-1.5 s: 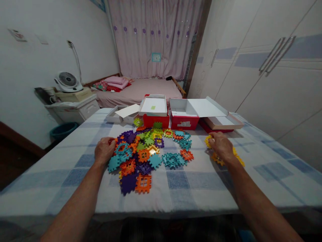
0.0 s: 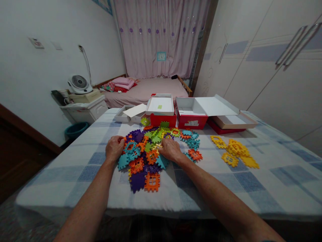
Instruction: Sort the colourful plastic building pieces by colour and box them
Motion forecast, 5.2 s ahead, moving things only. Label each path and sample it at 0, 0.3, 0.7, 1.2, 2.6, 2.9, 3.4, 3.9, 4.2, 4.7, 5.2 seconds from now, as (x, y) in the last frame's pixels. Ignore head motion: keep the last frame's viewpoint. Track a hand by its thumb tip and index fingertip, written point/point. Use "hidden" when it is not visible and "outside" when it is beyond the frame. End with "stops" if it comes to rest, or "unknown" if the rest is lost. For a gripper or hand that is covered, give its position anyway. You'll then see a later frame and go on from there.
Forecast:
yellow square tile: (159, 146) (160, 146) (186, 137) (216, 139) hidden hidden hidden hidden hidden hidden hidden
yellow ring piece: (168, 139) (168, 139) (168, 139) (168, 139) (165, 136) (165, 138) (182, 136) (215, 140) hidden hidden hidden
right hand: (160, 147)/(162, 147) (162, 146)/(162, 145) (189, 132)/(191, 132) (211, 136)/(210, 131) (161, 141)/(164, 137) (161, 142)/(163, 139) (181, 137)/(179, 138) (212, 142)/(209, 135) (219, 145)/(215, 141) (179, 141)/(178, 135) (162, 134)/(162, 134)

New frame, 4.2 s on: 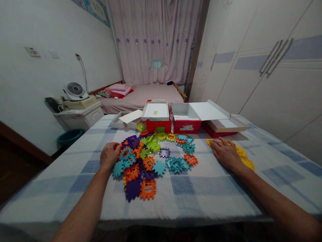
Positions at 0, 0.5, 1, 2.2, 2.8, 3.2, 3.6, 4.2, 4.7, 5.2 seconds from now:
yellow frame piece: (172, 137) (172, 137) hidden (193, 139) (211, 143) hidden hidden hidden hidden hidden
small yellow gear piece: hidden hidden hidden hidden hidden hidden hidden (156, 139) (165, 137) hidden
right hand: (213, 149)/(209, 144) (175, 146)/(173, 140) (158, 140)/(157, 139) (197, 134)/(195, 133) (165, 139)/(162, 139) (153, 138)/(148, 134) (153, 140)/(153, 138) (155, 143)/(154, 139) (166, 140)/(166, 137) (196, 140)/(196, 138)

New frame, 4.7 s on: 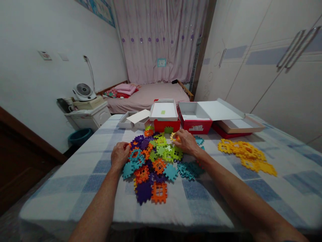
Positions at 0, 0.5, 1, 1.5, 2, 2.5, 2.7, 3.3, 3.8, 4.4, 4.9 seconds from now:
yellow window tile: hidden hidden (161, 141) (161, 137) (169, 136) (186, 144) (209, 139) hidden hidden hidden hidden
right hand: (175, 140)/(175, 138) (208, 141)/(208, 139) (160, 140)/(165, 140) (160, 139)/(159, 136) (168, 140)/(167, 136) (190, 143)/(185, 142) (212, 138)/(207, 136) (229, 146)/(226, 145) (189, 152)/(187, 147) (185, 155)/(183, 156) (185, 155)/(183, 156)

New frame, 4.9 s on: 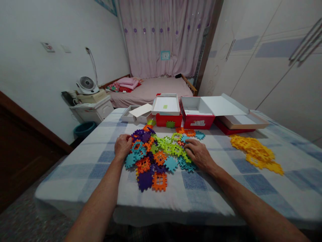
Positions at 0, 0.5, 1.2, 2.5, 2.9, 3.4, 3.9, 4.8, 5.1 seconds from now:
yellow toothed tile: (137, 173) (137, 173) (137, 173) (137, 173) (137, 173) (137, 173) (137, 173) (137, 173) (145, 174)
left hand: (130, 138)/(131, 138) (130, 138)/(132, 137) (130, 138)/(131, 137) (129, 138)/(131, 138) (151, 147)/(151, 138) (134, 140)/(135, 138) (142, 150)/(144, 149) (120, 137)/(122, 136) (119, 139)/(122, 137)
right hand: (186, 148)/(183, 149) (162, 157)/(157, 151) (168, 147)/(164, 142) (212, 175)/(207, 169) (212, 174)/(207, 169) (212, 174)/(207, 168) (210, 174)/(206, 168) (158, 176)/(152, 167) (153, 181)/(149, 172)

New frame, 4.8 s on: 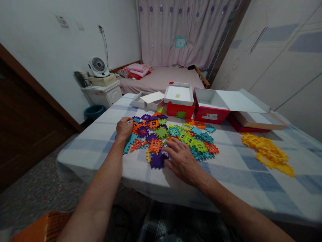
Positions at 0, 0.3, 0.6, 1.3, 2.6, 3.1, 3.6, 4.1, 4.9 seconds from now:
yellow toothed tile: (148, 156) (153, 157) (157, 155) (172, 144) hidden hidden hidden hidden hidden
left hand: (131, 121)/(133, 120) (130, 122)/(132, 122) (132, 122)/(133, 122) (135, 121)/(136, 121) (124, 125)/(124, 126) (143, 122)/(142, 120) (170, 135)/(170, 125) (167, 140)/(169, 130) (139, 124)/(137, 123)
right hand: (167, 160)/(162, 151) (162, 163)/(158, 156) (162, 158)/(160, 154) (177, 147)/(176, 152) (252, 141)/(249, 137) (205, 134)/(204, 130) (206, 133)/(203, 129) (200, 140)/(198, 132) (221, 136)/(222, 131)

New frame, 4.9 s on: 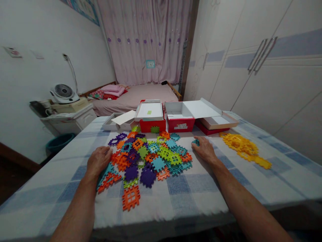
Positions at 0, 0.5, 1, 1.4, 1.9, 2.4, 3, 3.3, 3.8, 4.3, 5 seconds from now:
teal triangle piece: (196, 142) (199, 143) (205, 144) stops
teal window tile: hidden hidden (184, 148) (198, 142) (201, 141) stops
teal ring piece: (175, 136) (175, 136) (175, 136) (175, 136) (175, 136) (177, 137) (177, 140) (177, 138) (174, 137) (192, 133) (194, 136)
right hand: (193, 143)/(194, 137) (196, 141)/(195, 135) (182, 149)/(178, 143) (200, 137)/(201, 133) (172, 142)/(174, 134) (175, 140)/(176, 131) (175, 144)/(173, 138) (175, 151)/(169, 141) (175, 141)/(172, 139) (197, 131)/(194, 131) (170, 145)/(165, 137)

